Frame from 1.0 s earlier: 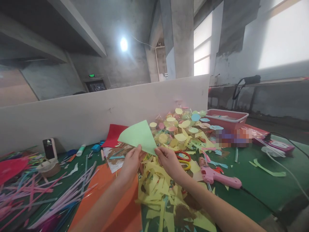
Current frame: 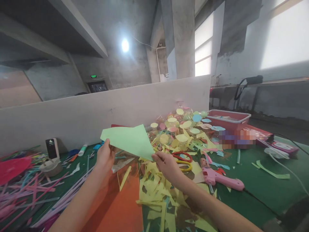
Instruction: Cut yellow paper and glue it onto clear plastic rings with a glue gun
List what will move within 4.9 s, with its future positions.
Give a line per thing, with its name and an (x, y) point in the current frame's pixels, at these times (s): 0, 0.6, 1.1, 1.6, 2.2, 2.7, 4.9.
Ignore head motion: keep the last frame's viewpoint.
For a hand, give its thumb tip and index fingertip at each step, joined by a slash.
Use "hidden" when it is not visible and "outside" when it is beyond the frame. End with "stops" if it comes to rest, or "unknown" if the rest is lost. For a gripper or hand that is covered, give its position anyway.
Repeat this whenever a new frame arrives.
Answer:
light green paper sheet: (130, 140) (130, 139) (150, 137) (147, 143) (141, 132) (137, 146) (139, 122)
scissors with yellow and red handles: (181, 161) (181, 161) (181, 161) (181, 161) (181, 161) hidden (168, 149)
left hand: (109, 140)/(113, 137) (107, 138)/(111, 135) (98, 145)/(106, 142) (134, 141)/(141, 142) (133, 138)/(132, 133) (128, 149)/(128, 143) (129, 128)/(128, 128)
right hand: (153, 155)/(160, 165) (152, 155)/(159, 166) (163, 144)/(168, 156) (154, 155)/(159, 165) (145, 173)/(145, 177) (180, 159)/(175, 155) (161, 148)/(163, 154)

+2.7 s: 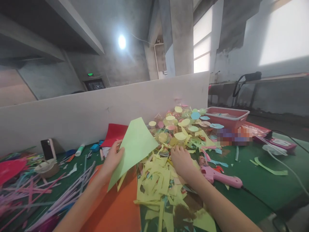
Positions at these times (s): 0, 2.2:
light green paper sheet: (134, 146) (136, 121)
left hand: (125, 148)/(125, 143) (125, 127)/(125, 127)
right hand: (178, 158)/(173, 154) (159, 147)/(160, 153)

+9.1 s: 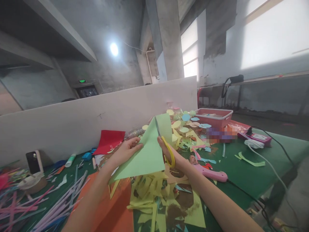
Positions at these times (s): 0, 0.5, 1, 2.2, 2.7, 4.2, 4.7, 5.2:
light green paper sheet: (146, 153) (146, 156) (130, 143) (134, 147) (143, 143) (144, 154) (137, 150) (135, 144)
scissors with yellow and red handles: hidden (166, 144) hidden (157, 173) stops
left hand: (145, 145)/(144, 147) (145, 147)/(145, 148) (127, 135)/(126, 136) (132, 138)/(131, 140) (148, 164)/(137, 142) (127, 156)/(129, 155) (125, 170)/(120, 159) (120, 159)/(120, 157)

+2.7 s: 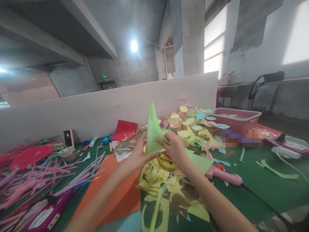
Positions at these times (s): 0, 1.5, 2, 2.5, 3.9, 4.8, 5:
light green paper sheet: (154, 133) (153, 144) (147, 139) (146, 133) (153, 139) (153, 141) (153, 143)
left hand: (156, 152)/(148, 131) (138, 143)/(140, 143) (136, 155)/(132, 144) (132, 144)/(132, 144) (136, 140)/(136, 141) stops
right hand: (159, 140)/(168, 146) (165, 138)/(165, 138) (171, 135)/(171, 123) (164, 141)/(160, 142) (170, 135)/(175, 125) (170, 132)/(169, 135) (170, 132)/(170, 136)

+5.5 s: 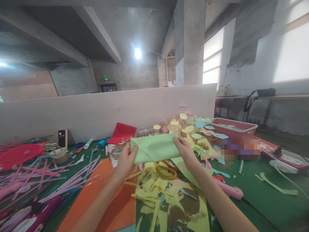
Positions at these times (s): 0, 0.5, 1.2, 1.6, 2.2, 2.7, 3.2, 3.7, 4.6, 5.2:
light green paper sheet: (155, 148) (156, 147) (157, 147) (148, 136) (163, 140) (157, 138) (143, 139) (162, 142) (155, 143) (150, 143)
left hand: (139, 145)/(138, 143) (137, 146)/(136, 152) (138, 147)/(138, 151) (129, 143)/(129, 148) (144, 148)/(144, 151) (139, 146)/(139, 150) (128, 146)/(127, 151) (143, 148)/(143, 150) (139, 147)/(139, 148) (134, 147)/(135, 148)
right hand: (173, 137)/(173, 142) (174, 137)/(173, 141) (175, 136)/(172, 138) (173, 134)/(172, 131) (144, 163)/(144, 166) (152, 155)/(158, 163) (172, 139)/(174, 145) (156, 149)/(161, 159) (174, 135)/(171, 151) (170, 135)/(169, 153)

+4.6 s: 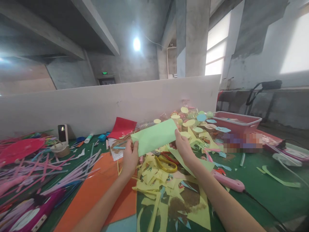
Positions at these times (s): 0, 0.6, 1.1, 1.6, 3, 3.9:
light green paper sheet: (154, 137) (150, 137) (157, 136) (162, 138) (152, 137) (137, 132)
scissors with yellow and red handles: (165, 161) (165, 161) (165, 161) hidden (163, 157) (158, 156)
left hand: (138, 141)/(139, 142) (134, 141)/(135, 143) (139, 143)/(138, 145) (141, 142)/(140, 143) (133, 140)/(132, 140) (128, 137)/(125, 143)
right hand: (175, 129)/(172, 145) (171, 129)/(170, 147) (152, 147)/(153, 152) unknown

